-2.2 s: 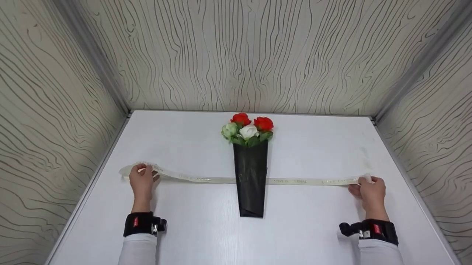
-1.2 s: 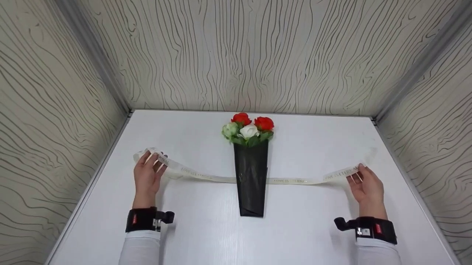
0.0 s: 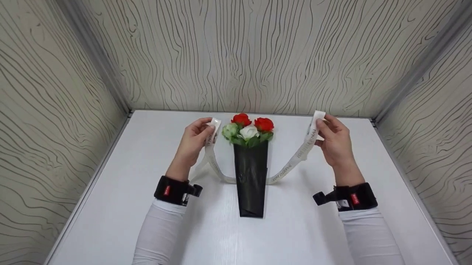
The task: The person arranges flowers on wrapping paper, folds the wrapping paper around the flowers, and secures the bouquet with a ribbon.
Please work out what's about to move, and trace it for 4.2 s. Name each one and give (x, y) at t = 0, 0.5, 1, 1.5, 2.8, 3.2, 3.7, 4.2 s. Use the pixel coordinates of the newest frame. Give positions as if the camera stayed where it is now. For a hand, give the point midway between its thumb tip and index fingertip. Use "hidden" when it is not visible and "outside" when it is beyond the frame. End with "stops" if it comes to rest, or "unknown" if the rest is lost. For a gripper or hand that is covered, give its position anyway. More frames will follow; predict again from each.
cream printed ribbon: (271, 180) (273, 158) (258, 148) (259, 148) (256, 142) (256, 141) stops
left hand: (220, 130) (253, 138) (264, 144) (263, 147) (256, 148) (249, 147) (248, 147) (245, 151)
right hand: (322, 125) (281, 127) (267, 139) (266, 144) (270, 143) (276, 139) (276, 140) (273, 141)

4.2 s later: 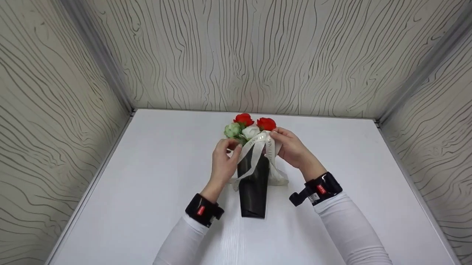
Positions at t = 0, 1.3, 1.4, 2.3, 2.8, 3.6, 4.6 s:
cream printed ribbon: (262, 141) (257, 144) (256, 145) (254, 167) (254, 175) stops
left hand: (247, 151) (240, 152) (236, 151) (187, 155) (169, 161) (204, 167) (224, 191)
right hand: (275, 142) (283, 149) (287, 149) (333, 163) (343, 177) (311, 179) (293, 185)

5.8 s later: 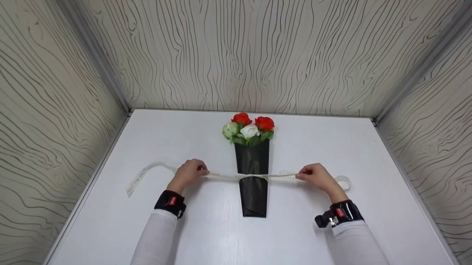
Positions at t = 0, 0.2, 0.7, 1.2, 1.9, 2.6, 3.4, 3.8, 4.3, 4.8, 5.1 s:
cream printed ribbon: (253, 176) (252, 176) (252, 178) (253, 181) (255, 186) stops
left hand: (213, 179) (211, 181) (201, 184) (197, 190) (194, 195) (198, 185) (220, 191) (225, 199) (241, 193) (251, 179) (253, 175)
right hand: (302, 183) (303, 185) (309, 190) (318, 189) (322, 194) (320, 190) (309, 189) stops

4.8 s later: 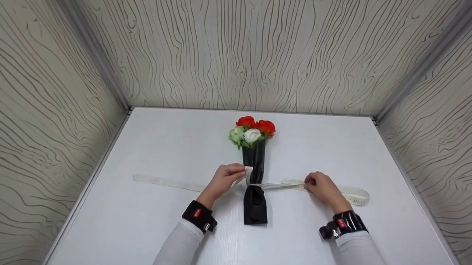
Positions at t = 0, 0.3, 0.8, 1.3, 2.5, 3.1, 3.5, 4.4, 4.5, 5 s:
right hand: (310, 191) (311, 190) (311, 190) (326, 185) (337, 194) (337, 191) (335, 185) (269, 137) (260, 140) (241, 153)

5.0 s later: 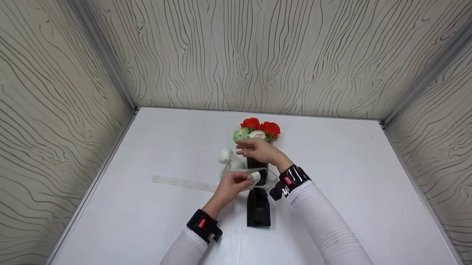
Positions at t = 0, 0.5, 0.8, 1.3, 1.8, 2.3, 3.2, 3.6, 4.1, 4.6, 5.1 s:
left hand: (258, 187) (258, 179) (260, 178) (226, 170) (214, 176) (210, 160) (257, 192) (271, 211) (276, 206) (262, 176) (262, 174)
right hand: (245, 154) (260, 164) (261, 173) (268, 173) (269, 173) (271, 170) (272, 167) (271, 167) (271, 168) (268, 169) (266, 170)

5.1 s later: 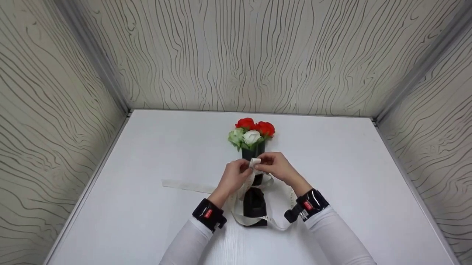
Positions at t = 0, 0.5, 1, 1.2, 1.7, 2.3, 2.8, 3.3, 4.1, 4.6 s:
left hand: (258, 174) (247, 171) (242, 172) stops
right hand: (261, 170) (264, 217) (273, 224) (279, 211) (315, 183) (324, 188) (331, 193) (279, 192) (268, 192) (266, 187)

